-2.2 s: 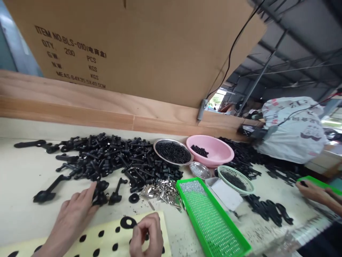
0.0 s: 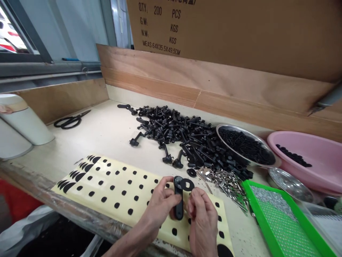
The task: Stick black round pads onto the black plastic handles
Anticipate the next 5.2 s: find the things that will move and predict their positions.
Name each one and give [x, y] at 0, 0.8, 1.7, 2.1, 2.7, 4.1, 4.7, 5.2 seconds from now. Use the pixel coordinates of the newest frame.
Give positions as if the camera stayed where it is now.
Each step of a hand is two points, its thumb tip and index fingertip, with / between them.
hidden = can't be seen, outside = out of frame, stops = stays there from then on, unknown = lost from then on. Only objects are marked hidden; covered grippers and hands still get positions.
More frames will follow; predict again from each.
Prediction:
black plastic handle: [178, 197] [183, 200] [185, 199] [184, 198] [181, 198] [166, 219] [166, 231] hidden
black ring pad: [187, 185] [184, 185] [184, 186] [183, 186] [181, 186] [171, 197] [172, 210] hidden
left hand: [184, 194]/[177, 180] [187, 196]/[179, 181] [187, 191]/[181, 179] [183, 186]/[180, 179] [182, 186]/[180, 179] [173, 196]/[176, 193] [174, 221]/[173, 206] [153, 250]/[162, 231]
right hand: [195, 189]/[193, 201] [192, 188]/[191, 201] [191, 189]/[189, 196] [191, 191]/[189, 200] [187, 191]/[188, 200] [184, 211]/[184, 193] [190, 219]/[181, 209] outside

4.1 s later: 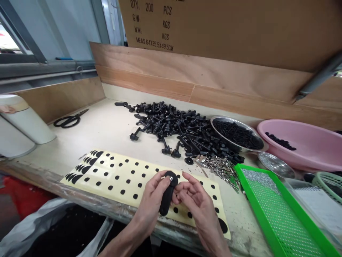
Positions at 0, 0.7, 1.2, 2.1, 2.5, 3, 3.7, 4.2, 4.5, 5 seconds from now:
black plastic handle: [167, 193] [166, 201] hidden hidden hidden hidden hidden hidden hidden hidden
black plastic handle: [166, 147] [166, 147] [166, 147] [166, 147] [166, 147] [166, 147] [163, 144] [177, 170] [171, 170] [171, 170]
black ring pad: [171, 178] [172, 188] hidden hidden hidden hidden hidden hidden hidden hidden
black ring pad: [223, 226] [223, 226] [223, 226] [220, 224] [216, 214] [191, 183] [197, 160] [190, 152] [195, 162] [176, 178]
left hand: [172, 176]/[175, 175] [174, 195]/[173, 185] [157, 219]/[164, 205] [222, 247]/[220, 231] [208, 207]/[209, 215] [188, 178]/[186, 185] [172, 150]/[168, 145] [177, 166]/[181, 168] [172, 169]/[176, 168] [172, 170]/[175, 169]
right hand: [182, 188]/[182, 175] [188, 194]/[180, 188] [227, 229]/[224, 229] [233, 236]/[233, 243] [227, 217]/[226, 225] [198, 181]/[197, 187] [204, 171]/[202, 172] [181, 185]/[194, 162] [196, 179]/[199, 172] [183, 179]/[184, 189]

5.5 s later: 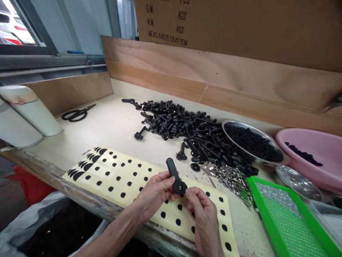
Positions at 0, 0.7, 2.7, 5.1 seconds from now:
black plastic handle: [141, 133] [141, 133] [141, 133] [181, 182]
black ring pad: [209, 236] [209, 236] [209, 236] [196, 171]
left hand: [176, 178]/[181, 175] [176, 178]/[181, 176] [138, 227]/[150, 213] [170, 168]/[176, 180]
right hand: [188, 189]/[187, 198] [187, 188]/[187, 198] [214, 235]/[210, 228] [196, 179]/[199, 165]

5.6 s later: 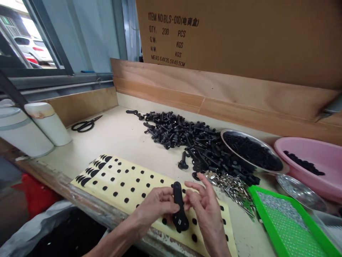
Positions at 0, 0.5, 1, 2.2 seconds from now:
black plastic handle: [179, 207] [168, 185] [166, 184] [165, 183]
black ring pad: [188, 189] [179, 199] [176, 198] [173, 196]
left hand: [183, 204]/[184, 199] [169, 180]/[169, 184] stops
right hand: [191, 187]/[199, 175] [185, 200]/[185, 211] [184, 198]/[185, 209] [180, 197]/[181, 206]

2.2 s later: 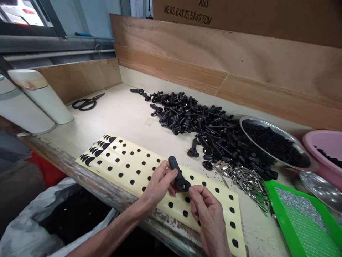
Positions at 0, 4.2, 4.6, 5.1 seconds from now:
left hand: [179, 169]/[178, 172] [114, 163]/[119, 156] [113, 162]/[120, 154] [111, 161]/[122, 153]

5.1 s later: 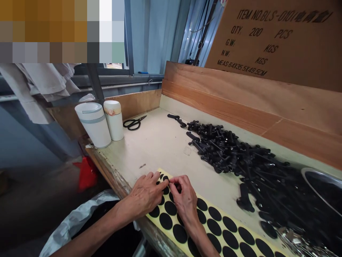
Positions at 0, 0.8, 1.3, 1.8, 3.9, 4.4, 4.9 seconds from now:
black plastic handle: [245, 198] [245, 198] [245, 198] [245, 198] [195, 198] [194, 200] [196, 202]
black ring pad: [166, 181] [169, 179] [177, 178] [197, 193] [238, 199] [205, 215] [205, 218]
left hand: [159, 190]/[168, 183] [168, 175]/[169, 176] [173, 173]/[171, 176] [196, 191]/[193, 187] [203, 202]/[200, 202] [202, 197]/[199, 201] [206, 200]/[200, 204]
right hand: [173, 182]/[171, 183] [173, 189]/[170, 188] [183, 179]/[182, 180] [205, 197]/[202, 193] [234, 216]/[241, 212] [219, 218]/[219, 236] [214, 218]/[215, 233]

